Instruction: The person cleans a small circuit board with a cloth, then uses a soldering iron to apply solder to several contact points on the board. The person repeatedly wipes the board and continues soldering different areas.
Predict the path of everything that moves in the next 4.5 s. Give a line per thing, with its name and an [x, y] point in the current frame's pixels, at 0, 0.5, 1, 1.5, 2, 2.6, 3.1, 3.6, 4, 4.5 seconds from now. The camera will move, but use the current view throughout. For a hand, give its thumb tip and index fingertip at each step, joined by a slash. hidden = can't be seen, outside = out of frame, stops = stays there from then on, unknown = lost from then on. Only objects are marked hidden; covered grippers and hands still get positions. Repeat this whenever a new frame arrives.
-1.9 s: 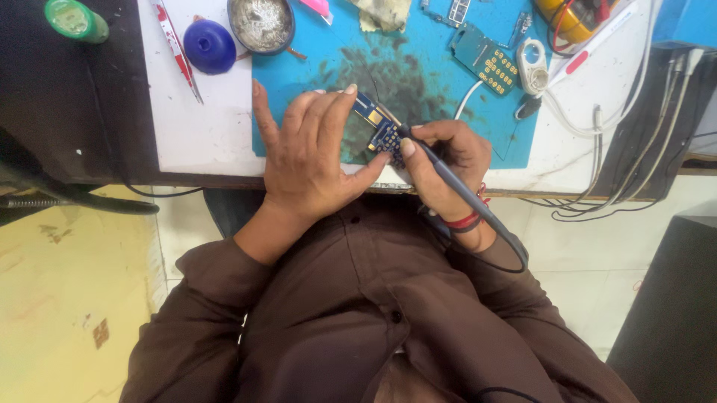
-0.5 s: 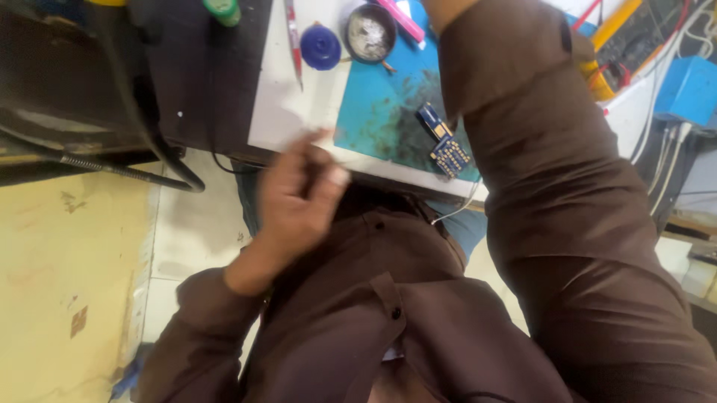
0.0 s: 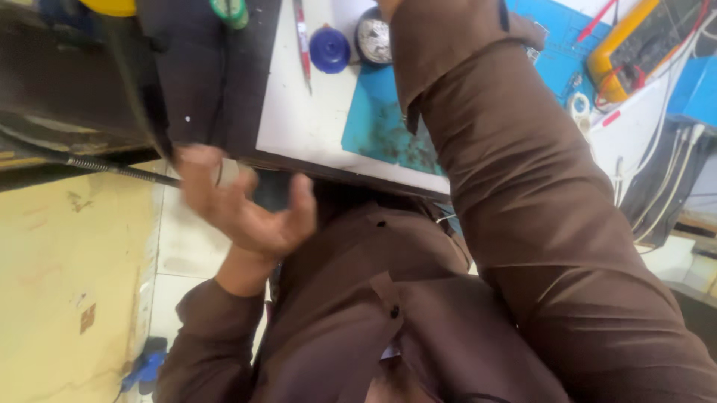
blue circuit board: [443, 144] [443, 144] [432, 147] [427, 146] [427, 135] [420, 149] [422, 146] [427, 140] [425, 142] [424, 145]
stained beige cloth: [461, 50] [461, 50] [507, 75] [438, 103] [433, 126] [434, 105] [434, 101] [439, 123] [436, 115] [437, 95]
left hand: [299, 178]/[244, 164] [431, 190]/[409, 120] [428, 187]/[431, 92] [424, 188]/[425, 81] [426, 186]/[424, 79] [422, 189]/[421, 82] [424, 188]/[421, 81] stops

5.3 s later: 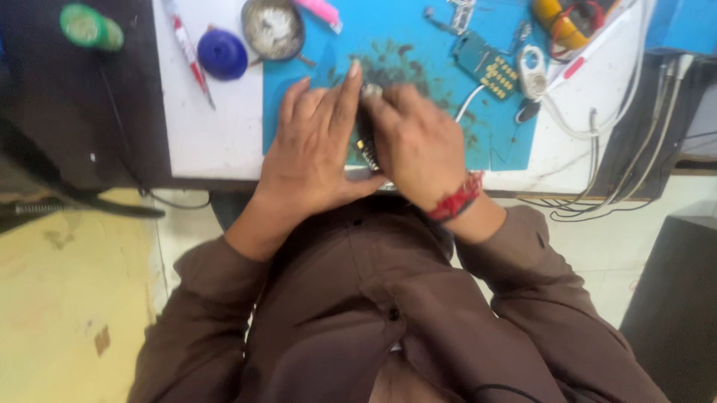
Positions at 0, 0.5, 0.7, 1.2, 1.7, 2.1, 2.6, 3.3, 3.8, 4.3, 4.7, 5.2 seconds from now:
blue circuit board: [365, 137] [371, 121] [366, 120] [365, 125] [360, 129] [367, 126] [360, 125] [369, 125] [369, 126] [371, 126] [370, 123] [337, 74]
green circuit board: [487, 64] [487, 64] [487, 64] [487, 64] [487, 64] [487, 64] [487, 64] [487, 64] [487, 64] [487, 64] [461, 61] [375, 128]
stained beige cloth: [372, 91] [388, 107] [387, 94] [379, 101] [368, 92] [375, 131] [445, 138] [411, 107] [398, 111] [470, 122] [485, 62] [398, 116]
left hand: [382, 183]/[350, 71] [390, 181]/[362, 69] [391, 177]/[362, 66] [391, 179]/[353, 63] [379, 179]/[343, 62] [378, 181]/[341, 61] [380, 164]/[355, 78] [364, 145]/[353, 96] [366, 143]/[354, 98] [365, 145]/[355, 99] [368, 144]/[352, 96] [321, 82]/[305, 49]
right hand: [383, 130]/[367, 101] [392, 133]/[380, 101] [392, 136]/[383, 101] [384, 128]/[369, 99] [377, 126]/[358, 100] [386, 142]/[367, 128] [428, 135]/[438, 122] [403, 119]/[405, 108] [395, 131]/[390, 119] [443, 104]/[452, 106] [463, 79]/[485, 42] [390, 146]/[404, 106]

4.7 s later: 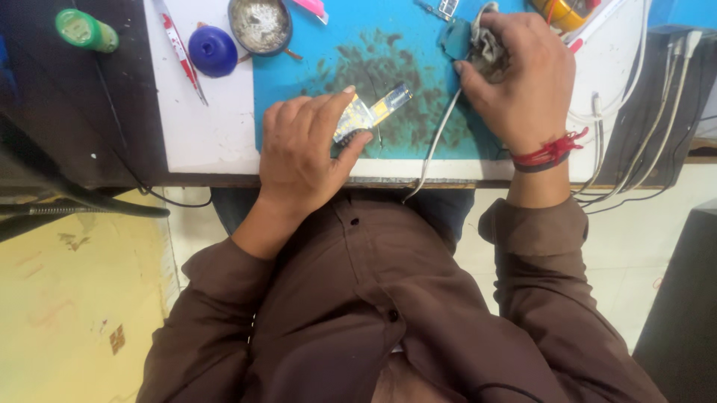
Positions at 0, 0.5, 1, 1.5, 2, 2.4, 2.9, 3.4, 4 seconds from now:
blue circuit board: [370, 115] [334, 65] [352, 26] stops
green circuit board: [464, 47] [373, 120] [381, 117] [376, 111] [377, 108] [378, 106] [364, 116] [361, 118] [376, 105]
stained beige cloth: [487, 47] [395, 106] [432, 139] [383, 106] [386, 114] [388, 114] [384, 102] [373, 97] [412, 116]
left hand: [367, 136]/[348, 87] [316, 75]/[297, 41] [367, 137]/[357, 91] [367, 137]/[359, 95] [366, 134]/[355, 94] [366, 136]/[355, 96] [365, 139]/[356, 98] [367, 139]/[355, 99] [362, 134]/[349, 95]
right hand: [465, 66]/[486, 26] [389, 138]/[402, 96] [431, 135]/[441, 128] [388, 128]/[379, 116] [383, 124]/[374, 109] [384, 121]/[373, 109] [378, 112]/[376, 103] [372, 101]/[375, 99] [418, 120]/[421, 113]

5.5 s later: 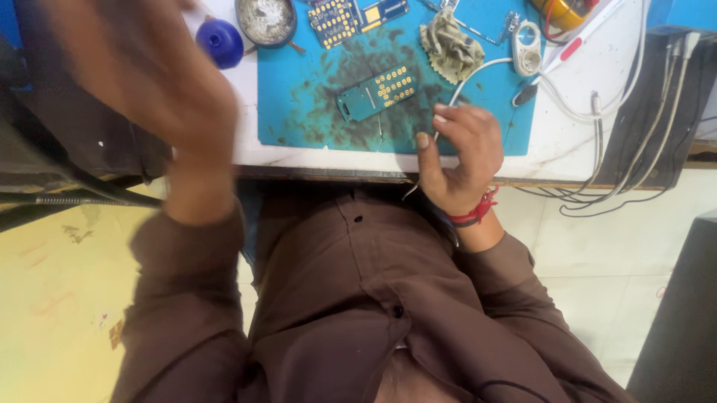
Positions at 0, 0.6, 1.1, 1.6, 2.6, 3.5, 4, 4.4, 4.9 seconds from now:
grey soldering iron: hidden [516, 77] [416, 172] [410, 169] stops
right hand: [422, 131]/[439, 118] [496, 80]/[520, 48] [394, 147]/[406, 139] [385, 145]/[397, 138] stops

